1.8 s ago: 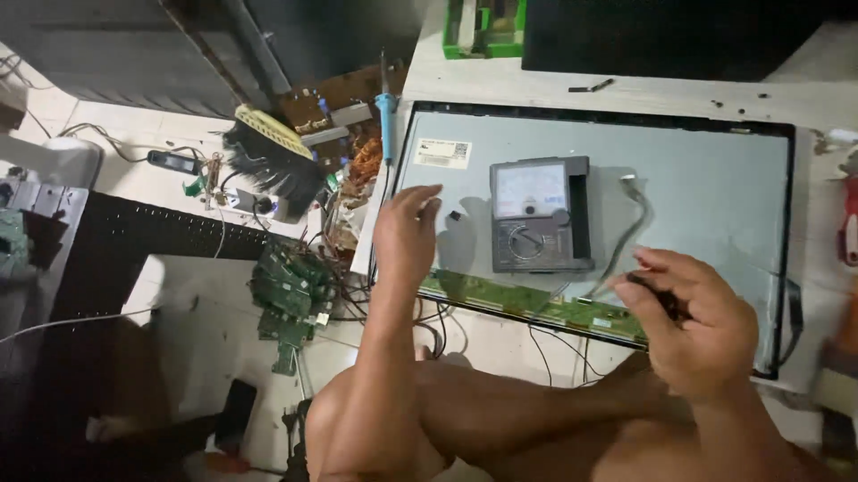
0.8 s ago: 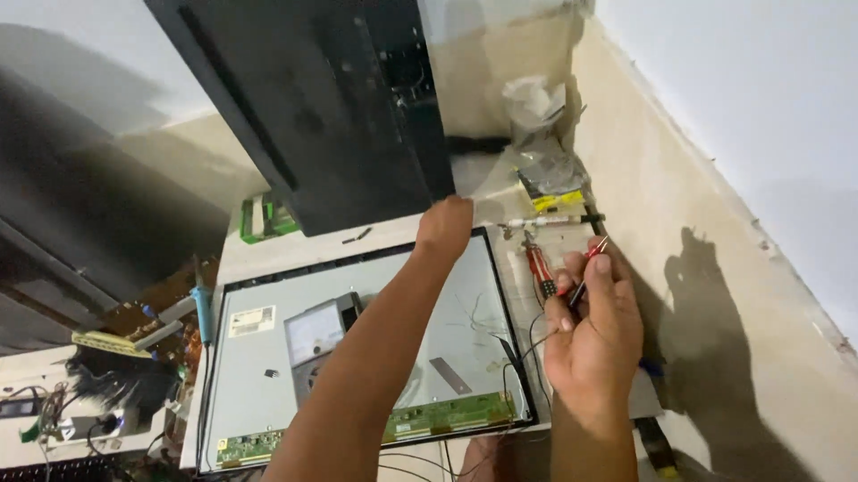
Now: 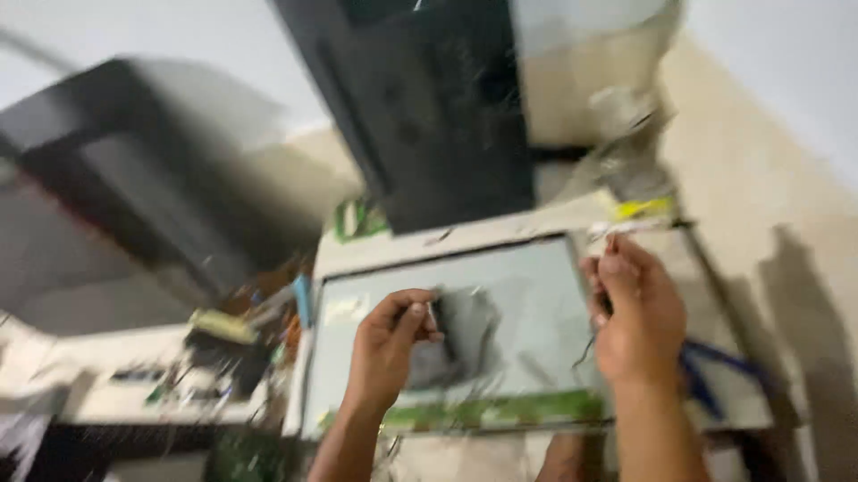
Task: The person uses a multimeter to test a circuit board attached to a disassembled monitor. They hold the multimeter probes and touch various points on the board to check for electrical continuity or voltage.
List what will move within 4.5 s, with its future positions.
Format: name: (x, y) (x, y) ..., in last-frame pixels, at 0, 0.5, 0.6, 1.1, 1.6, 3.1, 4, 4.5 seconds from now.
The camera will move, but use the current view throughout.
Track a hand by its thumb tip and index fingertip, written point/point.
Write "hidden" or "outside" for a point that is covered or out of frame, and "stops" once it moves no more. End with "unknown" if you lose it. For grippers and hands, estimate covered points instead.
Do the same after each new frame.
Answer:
black multimeter probe: (602, 297) (473, 356) (469, 363) (458, 391) (455, 398) stops
red multimeter probe: (611, 246) (461, 337) (458, 346) hidden hidden hidden hidden hidden
tiny electronic component: (432, 316) (409, 371) (412, 370) (431, 386) (429, 388) (431, 399) (427, 394) (423, 388)
left hand: (418, 307)/(433, 300) (401, 374)/(405, 361) (404, 373)/(408, 355) (426, 393)/(423, 381) (422, 398)/(416, 395) (425, 405)/(412, 399) (421, 402)/(413, 392) (415, 393)/(420, 382)
right hand: (610, 260)/(613, 244) (452, 356)/(459, 328) (451, 367)/(454, 338) (447, 396)/(439, 367) (442, 405)/(432, 375) (434, 408)/(430, 383) (435, 405)/(431, 379) (437, 402)/(430, 373)

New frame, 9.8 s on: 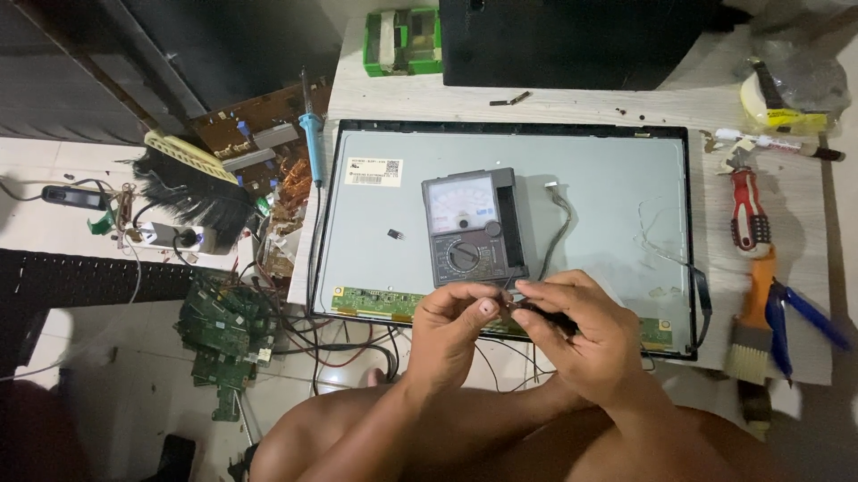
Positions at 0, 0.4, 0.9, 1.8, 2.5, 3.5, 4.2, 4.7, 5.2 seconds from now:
black multimeter probe: (550, 316) (550, 317) (546, 320) (547, 322) (547, 322) (554, 316) (551, 311) (552, 408) outside
left hand: (495, 306)/(494, 296) (497, 311)/(481, 300) (499, 314)/(482, 305) (500, 315)/(483, 307) (501, 314)/(484, 308) (511, 322)/(495, 314) (504, 307)/(496, 303) (433, 388)/(438, 379) (464, 448)/(471, 430)
right hand: (521, 314)/(523, 283) (518, 315)/(520, 287) (519, 319)/(516, 292) (520, 319)/(518, 294) (521, 321)/(518, 294) (524, 315)/(528, 282) (528, 310)/(537, 273) (668, 94)/(635, 111) (591, 444)/(615, 419)

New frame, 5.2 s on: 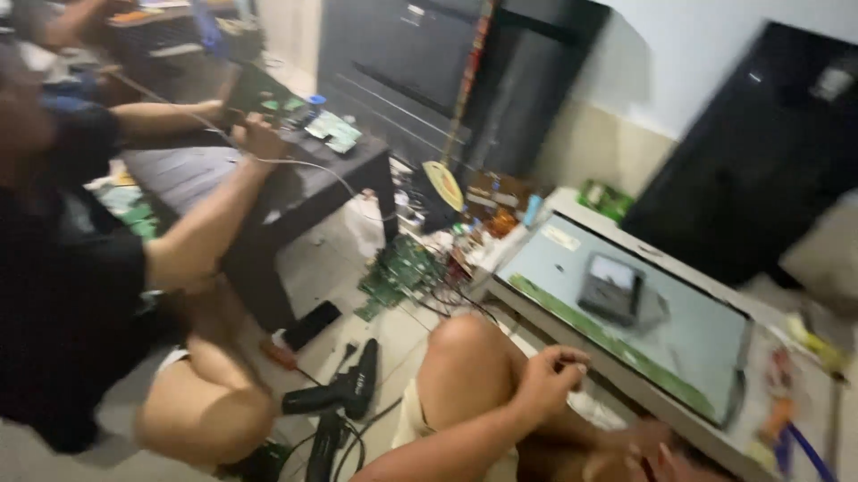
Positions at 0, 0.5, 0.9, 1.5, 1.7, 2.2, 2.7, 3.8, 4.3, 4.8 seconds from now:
black multimeter probe: (624, 423) outside (595, 398) (747, 406) (733, 389) (740, 411) (747, 407) hidden hidden hidden
red multimeter probe: hidden hidden hidden (755, 391) (742, 375) (735, 401) (740, 409) hidden hidden hidden
tiny electronic component: hidden hidden hidden (552, 265) (555, 280) (565, 287) stops
left hand: (580, 368)/(588, 363) (541, 359)/(545, 350) (526, 325)/(525, 321) (561, 261)/(559, 259) (559, 274)/(558, 273) (558, 290)/(564, 285) (549, 328)/(561, 311) (554, 326)/(553, 327) (561, 325)/(568, 322) (555, 318)/(557, 309)
right hand: (629, 469)/(656, 455) (583, 460)/(605, 438) (580, 390)/(595, 370) (756, 387)/(769, 388) (742, 372)/(751, 373) (754, 394)/(763, 395) (759, 395)/(770, 400) (668, 337)/(681, 327) unknown

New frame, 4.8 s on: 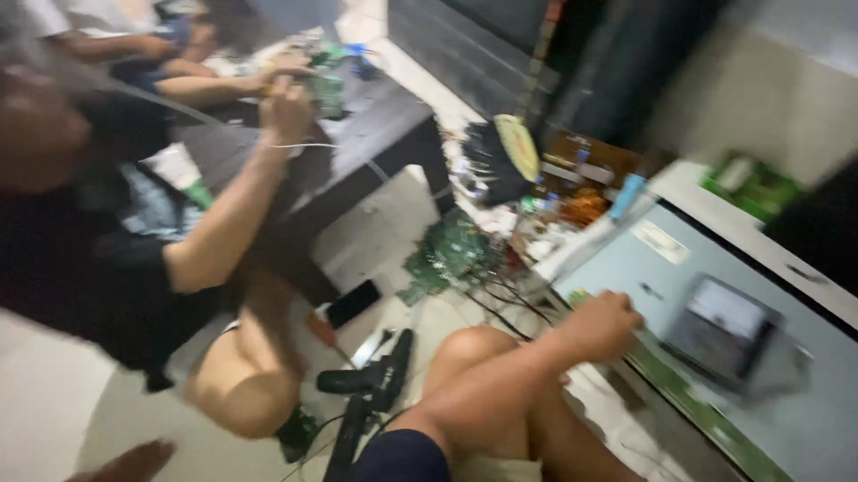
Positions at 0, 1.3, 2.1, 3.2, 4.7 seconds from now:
black multimeter probe: hidden outside outside (688, 379) (650, 404)
red multimeter probe: hidden outside hidden outside (676, 480)
left hand: (633, 344)/(639, 331) (594, 317)/(595, 307) (625, 349)/(632, 349) (705, 396)/(707, 390) (693, 432)/(685, 425)

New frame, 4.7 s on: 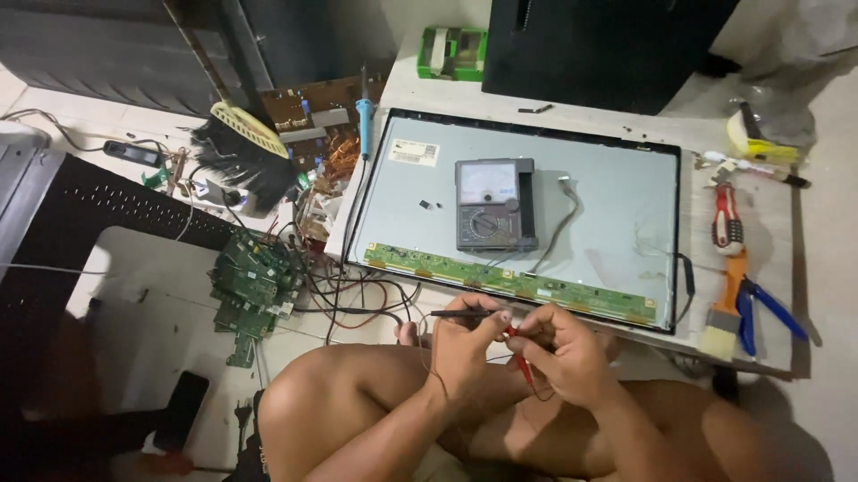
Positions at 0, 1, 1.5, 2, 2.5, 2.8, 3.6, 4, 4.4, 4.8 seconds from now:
black multimeter probe: (464, 313) (412, 314) (403, 314) (452, 298) (463, 308) (458, 314) (461, 315) (462, 307) (474, 298) (479, 294)
red multimeter probe: (520, 359) (483, 345) (477, 338) (512, 335) (523, 353) (523, 360) (522, 360) (535, 340) (662, 265) (630, 279)
left hand: (505, 311)/(498, 310) (461, 304)/(447, 299) (450, 304)/(438, 303) (489, 299)/(480, 298) (510, 314)/(496, 307) (503, 317)/(491, 314) (506, 317)/(494, 316) (503, 308)/(493, 304) (500, 290)/(510, 287) (503, 290)/(503, 284)
right hand: (515, 341)/(522, 333) outside (674, 265)/(692, 270) (642, 257)/(645, 245) (625, 257)/(631, 245) (610, 267)/(617, 256) (592, 273)/(599, 256) (556, 348)/(516, 318) (646, 254)/(640, 249) (607, 274)/(603, 269)

